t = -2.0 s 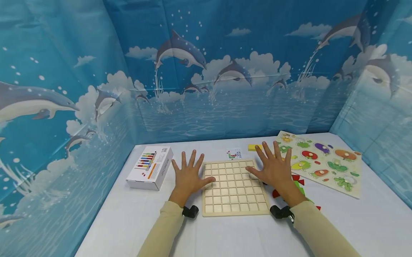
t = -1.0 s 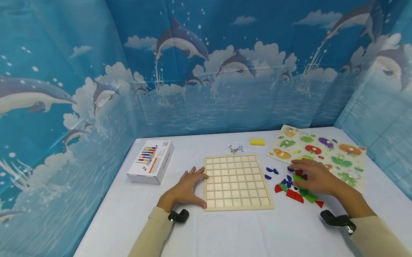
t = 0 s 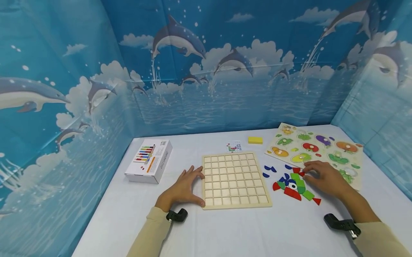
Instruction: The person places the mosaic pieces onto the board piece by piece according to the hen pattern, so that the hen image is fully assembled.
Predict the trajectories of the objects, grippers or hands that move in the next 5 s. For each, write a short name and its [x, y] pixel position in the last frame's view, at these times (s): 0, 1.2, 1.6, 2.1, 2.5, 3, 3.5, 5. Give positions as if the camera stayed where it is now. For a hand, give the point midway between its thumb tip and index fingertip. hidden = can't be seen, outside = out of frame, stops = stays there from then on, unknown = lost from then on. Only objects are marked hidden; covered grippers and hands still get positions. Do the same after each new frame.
small red triangle tile: [302, 174] [303, 171] [289, 161] [262, 153] [239, 153] [216, 160] [209, 170] [209, 171]
right hand: [309, 176] [309, 175] [296, 163] [269, 155] [247, 154] [224, 161] [216, 171] [216, 172]

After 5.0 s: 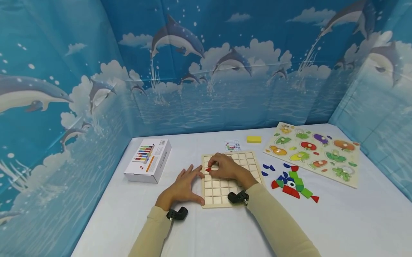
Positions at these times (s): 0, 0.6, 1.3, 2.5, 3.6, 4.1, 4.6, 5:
right hand: [216, 171] [215, 170] [215, 170] [259, 166] [281, 185] [280, 185] [278, 184] [277, 183]

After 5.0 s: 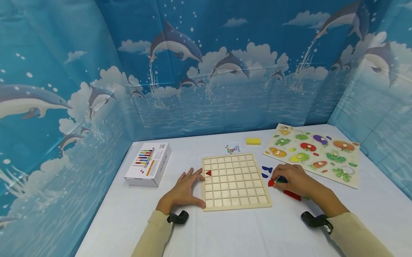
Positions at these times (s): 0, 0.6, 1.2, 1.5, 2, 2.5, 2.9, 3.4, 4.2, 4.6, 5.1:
red quarter-circle tile: [271, 183] [271, 182] [264, 169] [252, 163] [233, 158] [217, 161] [213, 166] stops
right hand: [277, 185] [277, 184] [272, 172] [260, 165] [241, 160] [225, 163] stops

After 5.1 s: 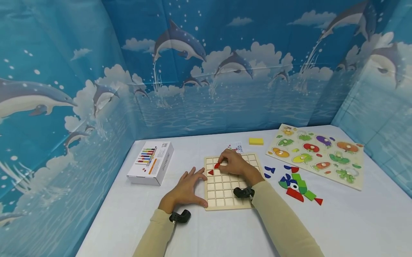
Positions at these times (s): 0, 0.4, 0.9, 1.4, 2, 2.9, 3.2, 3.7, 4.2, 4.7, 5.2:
right hand: [226, 166] [225, 166] [230, 160] [266, 159] [307, 177] [303, 176] stops

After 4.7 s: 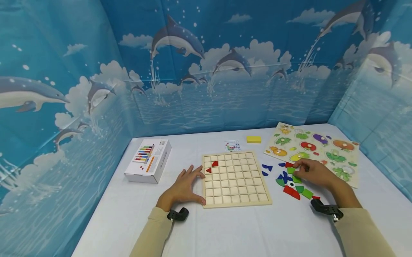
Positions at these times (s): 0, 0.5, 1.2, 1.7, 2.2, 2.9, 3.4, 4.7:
right hand: [299, 171] [299, 172] [298, 171] [299, 172] [299, 172] [298, 167] [301, 172] [294, 181]

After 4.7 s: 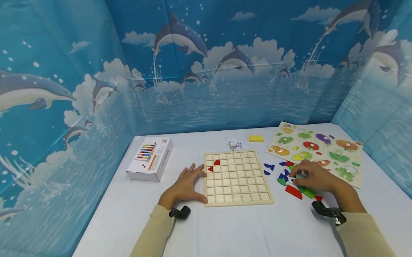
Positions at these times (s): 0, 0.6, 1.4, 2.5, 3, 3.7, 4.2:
white tile with black eye dot: [292, 180] [292, 180] [292, 178] [271, 162] [240, 159] [218, 167] [217, 168]
right hand: [296, 180] [296, 181] [295, 180] [277, 163] [246, 160] [225, 168] [224, 168]

